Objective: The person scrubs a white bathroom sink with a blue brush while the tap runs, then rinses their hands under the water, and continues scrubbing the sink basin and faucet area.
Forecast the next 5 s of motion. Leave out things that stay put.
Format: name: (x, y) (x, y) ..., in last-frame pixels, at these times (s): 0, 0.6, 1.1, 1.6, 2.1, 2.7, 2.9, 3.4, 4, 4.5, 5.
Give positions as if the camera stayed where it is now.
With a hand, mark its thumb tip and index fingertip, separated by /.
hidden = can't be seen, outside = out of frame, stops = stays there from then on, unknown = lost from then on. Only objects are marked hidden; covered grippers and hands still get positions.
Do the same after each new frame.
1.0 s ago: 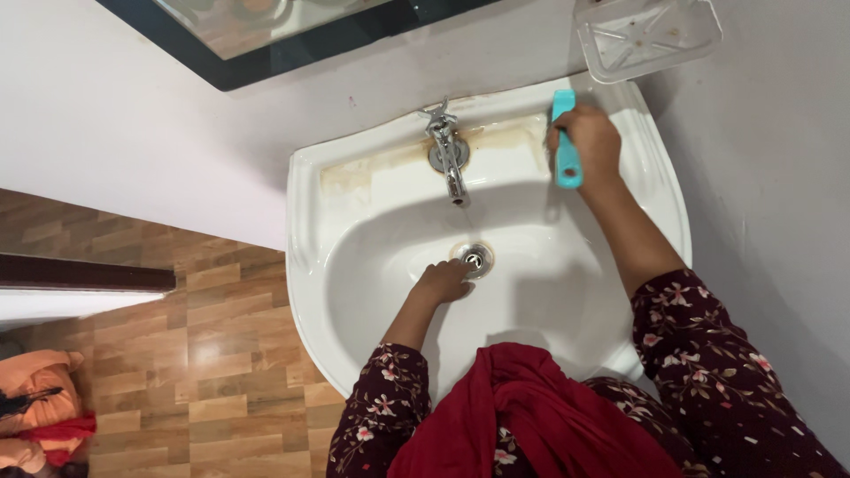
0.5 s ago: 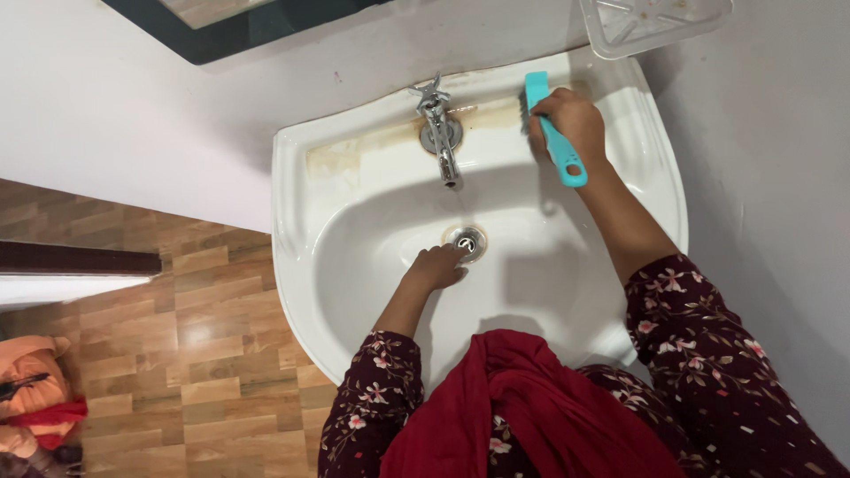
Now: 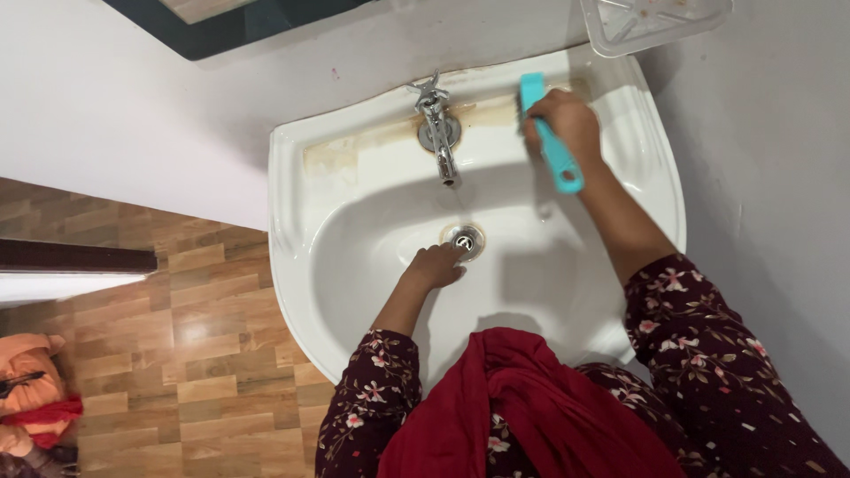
blue scrub brush: (547, 133) (496, 190) (487, 223) (564, 121) (575, 104) (573, 106) (566, 108) (576, 117) (588, 106) (591, 100) (585, 91)
left hand: (461, 272)/(463, 252) (465, 237)/(474, 219) (452, 222)/(457, 199) (462, 224)/(471, 206) (470, 229)/(478, 213) (471, 231)/(479, 220) (471, 231)/(479, 222) (472, 233)/(480, 224) (472, 237)/(479, 229) (472, 239)/(478, 231) (466, 259)/(468, 245)
right hand: (523, 133)/(521, 124) (478, 176)/(475, 166) (471, 207)/(469, 194) (563, 117)/(561, 104) (576, 104)/(571, 97) (558, 109)/(560, 101) (553, 106)/(556, 97) (562, 116)/(563, 107) (578, 113)/(582, 104) (578, 111)/(583, 103) (571, 102)/(574, 96)

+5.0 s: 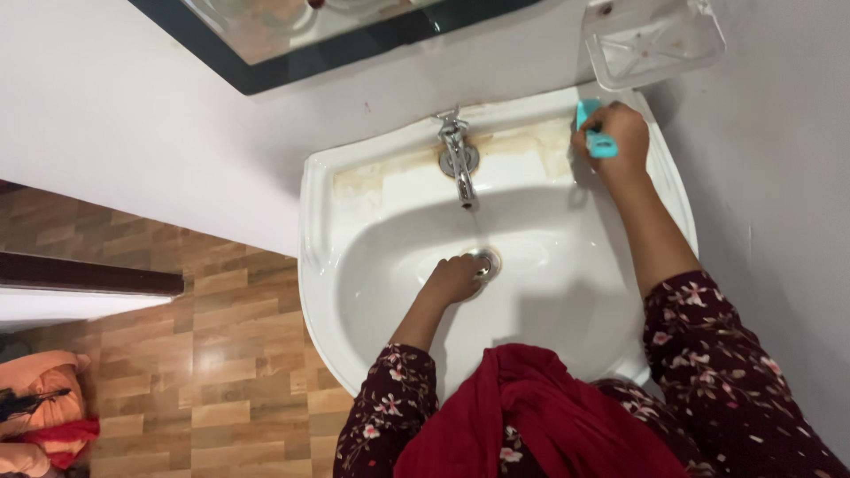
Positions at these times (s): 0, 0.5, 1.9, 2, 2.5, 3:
blue scrub brush: (594, 131) (586, 153) (565, 174) (574, 174) (550, 173) (536, 179)
right hand: (581, 141)/(584, 136) (566, 160)/(572, 153) (538, 174)/(540, 163) (541, 176)/(544, 166) (537, 171)/(538, 164) (526, 166)/(527, 172)

